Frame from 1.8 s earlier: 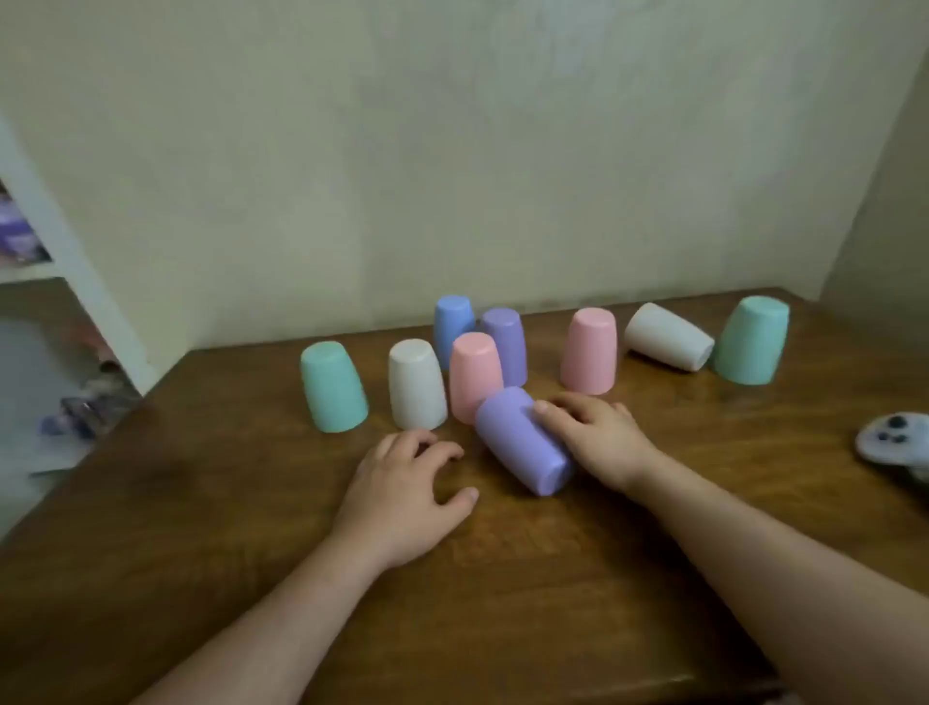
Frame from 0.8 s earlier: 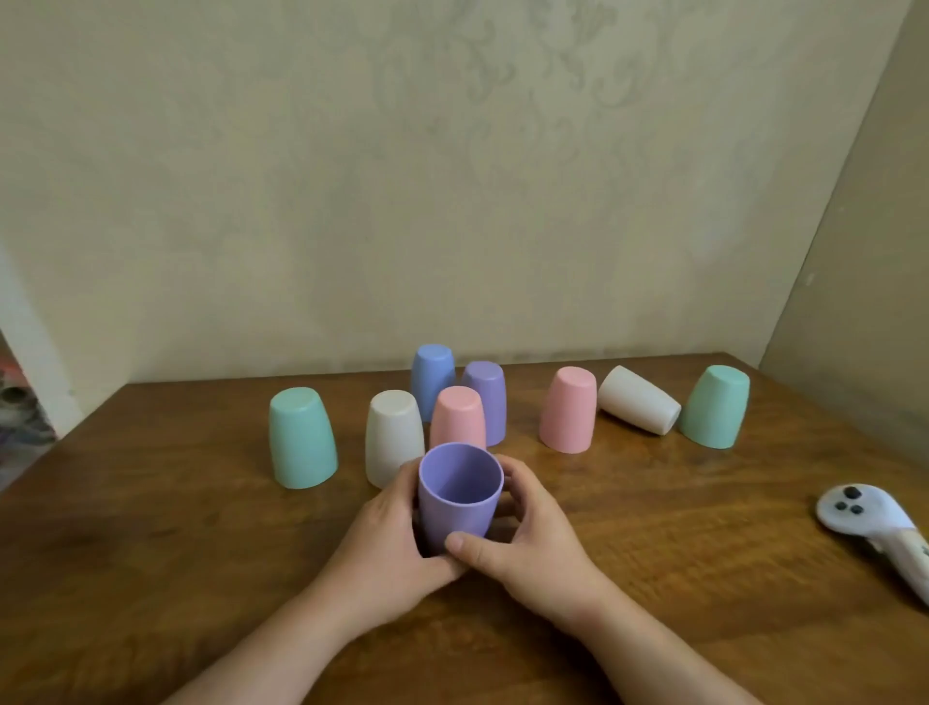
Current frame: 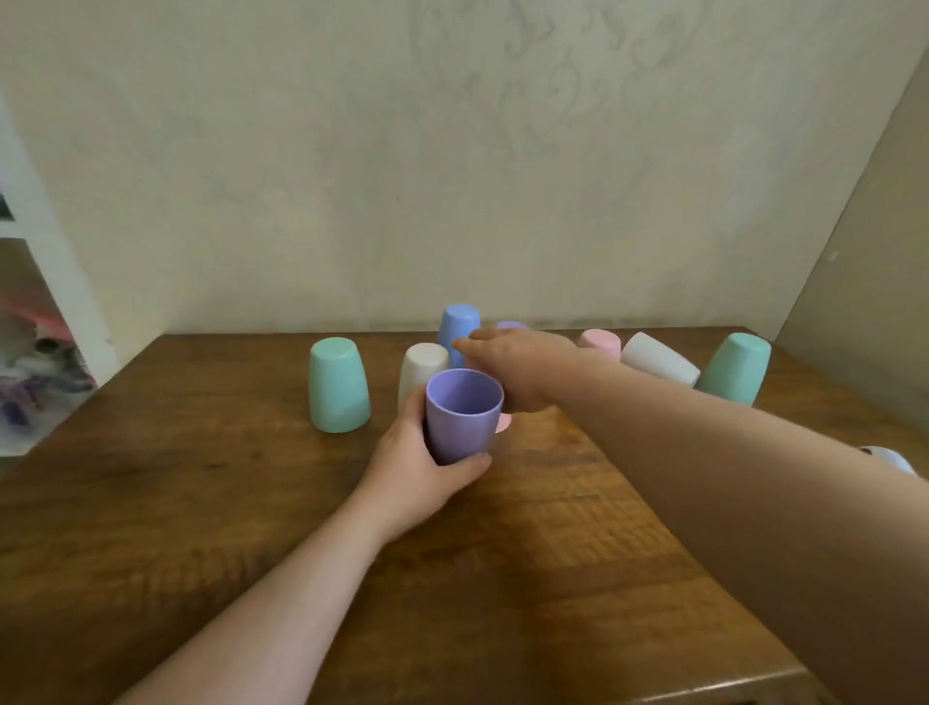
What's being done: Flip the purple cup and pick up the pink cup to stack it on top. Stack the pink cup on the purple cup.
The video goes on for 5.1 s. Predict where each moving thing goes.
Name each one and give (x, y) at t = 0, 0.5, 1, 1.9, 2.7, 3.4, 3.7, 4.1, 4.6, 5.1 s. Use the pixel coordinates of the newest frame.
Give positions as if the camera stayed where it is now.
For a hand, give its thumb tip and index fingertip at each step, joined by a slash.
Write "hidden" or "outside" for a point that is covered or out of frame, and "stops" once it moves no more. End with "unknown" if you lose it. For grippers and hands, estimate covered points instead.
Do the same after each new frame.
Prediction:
pink cup: (502, 419) (561, 417) (563, 372) (496, 369) (463, 381) stops
pink cup: (599, 346) (599, 346) (599, 346) (599, 346) (585, 373) (550, 412) (558, 344) (458, 321) (463, 330) (468, 333)
purple cup: (511, 329) (511, 329) (511, 329) (511, 329) (511, 329) (511, 329) (511, 329) (511, 329) (511, 329) (514, 368)
left hand: (489, 457)/(450, 381) (494, 468)/(463, 396) (498, 463)/(462, 401) (484, 445)/(443, 381) (484, 464)/(454, 403) (481, 464)/(449, 401) (481, 460)/(454, 401) (479, 454)/(453, 400) (478, 447)/(440, 391) (471, 449)/(430, 393)
right hand: (495, 398)/(464, 352) (576, 443)/(574, 383) (539, 394)/(571, 369) (478, 380)/(492, 373) (576, 376)/(577, 332) (532, 437)/(560, 383) (541, 327)/(556, 334) (439, 351)/(466, 286) (467, 351)/(488, 301) (508, 369)/(505, 322)

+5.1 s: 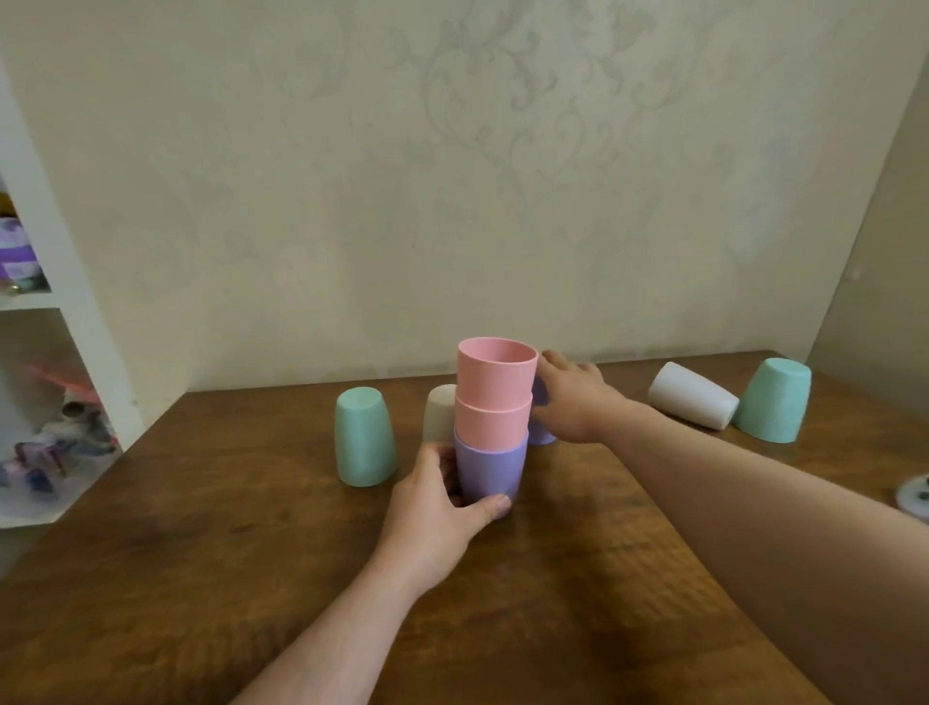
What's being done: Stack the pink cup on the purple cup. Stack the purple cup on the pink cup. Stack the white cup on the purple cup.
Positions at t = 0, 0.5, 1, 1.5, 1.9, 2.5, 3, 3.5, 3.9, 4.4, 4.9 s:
purple cup: (489, 472) (489, 476) (493, 481) (493, 480) (499, 483) (591, 458) (587, 455) (591, 457) (590, 460) (582, 455) (581, 449)
purple cup: (541, 408) (561, 427) (620, 453) (544, 280) (518, 324) (618, 317) stops
white cup: (692, 397) (692, 397) (692, 397) (692, 397) (692, 397) (692, 397) (679, 389) (665, 413) (738, 251) (621, 267) (619, 269)
left hand: (507, 499)/(458, 441) (507, 504)/(464, 449) (511, 513)/(464, 450) (502, 502)/(469, 447) (503, 505)/(477, 450) (619, 493)/(574, 440) (605, 485)/(571, 429) (607, 489)/(580, 438) (610, 482)/(575, 428) (601, 475)/(557, 421) (599, 469)/(550, 413)
right hand: (537, 410)/(529, 362) (569, 440)/(554, 390) (618, 494)/(630, 440) (514, 311)/(542, 257) (491, 360)/(518, 307) (690, 437)/(658, 374) (673, 416)/(698, 345) (658, 431)/(678, 421) (703, 238)/(696, 250) (576, 292)/(595, 271) (654, 356)/(670, 320)

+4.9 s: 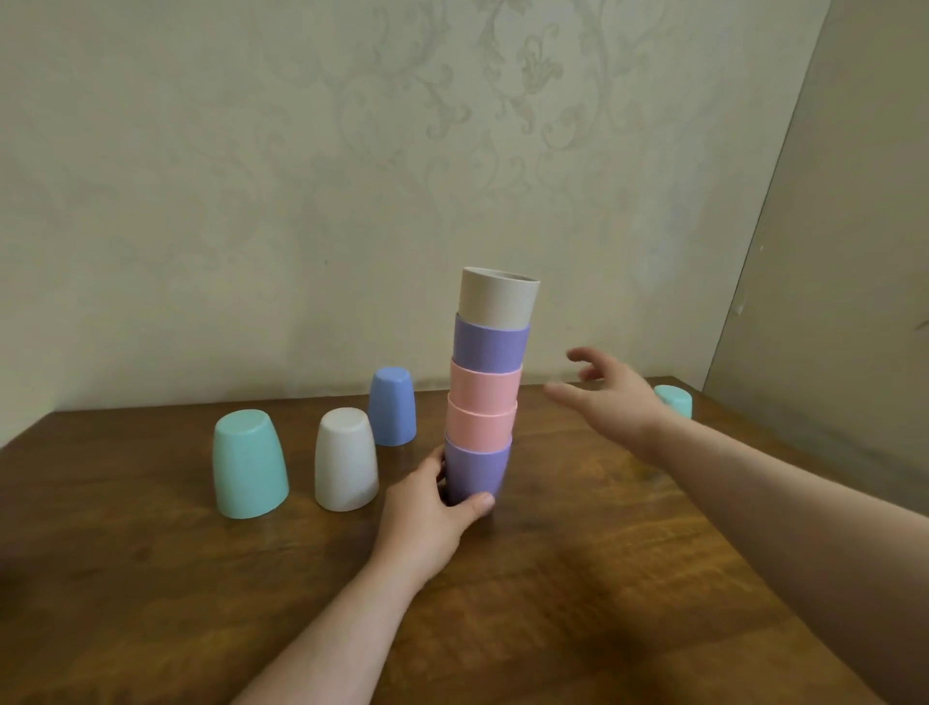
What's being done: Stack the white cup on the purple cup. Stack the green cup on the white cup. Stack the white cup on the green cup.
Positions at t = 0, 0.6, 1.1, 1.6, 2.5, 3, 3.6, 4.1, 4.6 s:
purple cup: (476, 474) (477, 469) (475, 471) (471, 472) (470, 471) (469, 475) (461, 475) (453, 477) (453, 477)
green cup: (672, 403) (643, 455) (572, 496) (612, 244) (488, 239) stops
white cup: (345, 459) (345, 459) (345, 459) (345, 459) (345, 459) (345, 459) (349, 494) (359, 325) (450, 63)
left hand: (491, 494)/(450, 437) (492, 485)/(457, 458) (491, 492)/(451, 460) (490, 493)/(443, 462) (486, 491)/(446, 464) (414, 487)/(424, 443) (327, 520)/(368, 449) (377, 303)/(352, 329) (474, 121)/(439, 126)
right hand: (544, 382)/(564, 347) (623, 439)/(633, 407) (557, 518)/(594, 465) (565, 256)/(612, 225) (470, 329)/(502, 297) (453, 490)/(488, 437) (449, 493)/(492, 438) (438, 411)/(479, 345) (439, 397)/(474, 352)

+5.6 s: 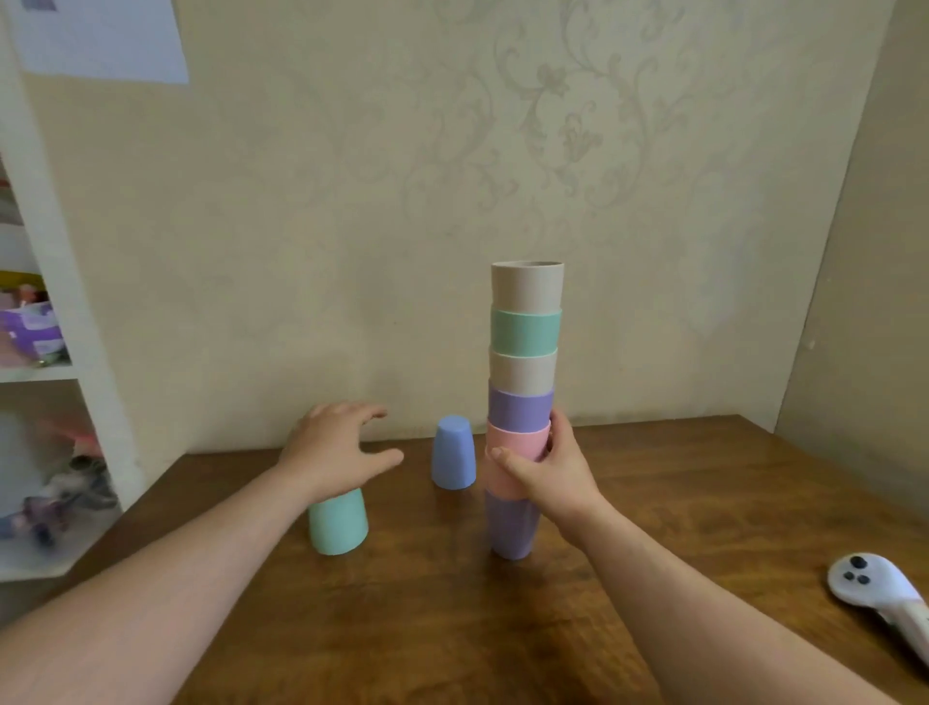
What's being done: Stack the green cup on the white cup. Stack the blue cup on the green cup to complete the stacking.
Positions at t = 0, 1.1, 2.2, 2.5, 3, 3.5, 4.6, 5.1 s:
green cup: (337, 519) (361, 529) (516, 224) (536, 228) stops
blue cup: (453, 452) (453, 452) (453, 452) (453, 452) (454, 461) (411, 481) (552, 167) (514, 195)
left hand: (407, 452)/(385, 407) (384, 559)/(367, 514) (528, 256)/(491, 230) (454, 376)/(442, 343) (450, 448)/(450, 425) (381, 476)/(384, 448) (576, 207)/(524, 86) (530, 202)/(489, 150)

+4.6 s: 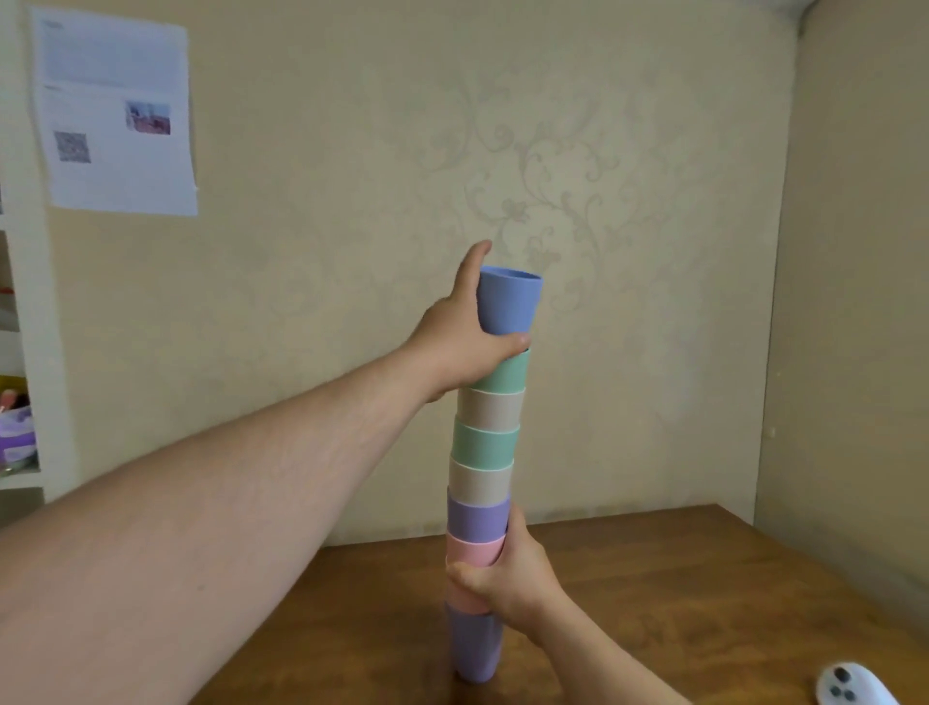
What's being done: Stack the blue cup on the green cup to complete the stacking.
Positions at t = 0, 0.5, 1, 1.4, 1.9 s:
blue cup: (508, 302) (478, 320) stops
left hand: (530, 337)/(482, 240) (492, 328)/(456, 283) (500, 408)/(429, 337) (499, 599)/(461, 511) (484, 640)/(451, 552)
right hand: (452, 571)/(478, 519) (453, 573)/(480, 519) (450, 573)/(480, 517) (460, 647)/(486, 569) (476, 664)/(500, 586)

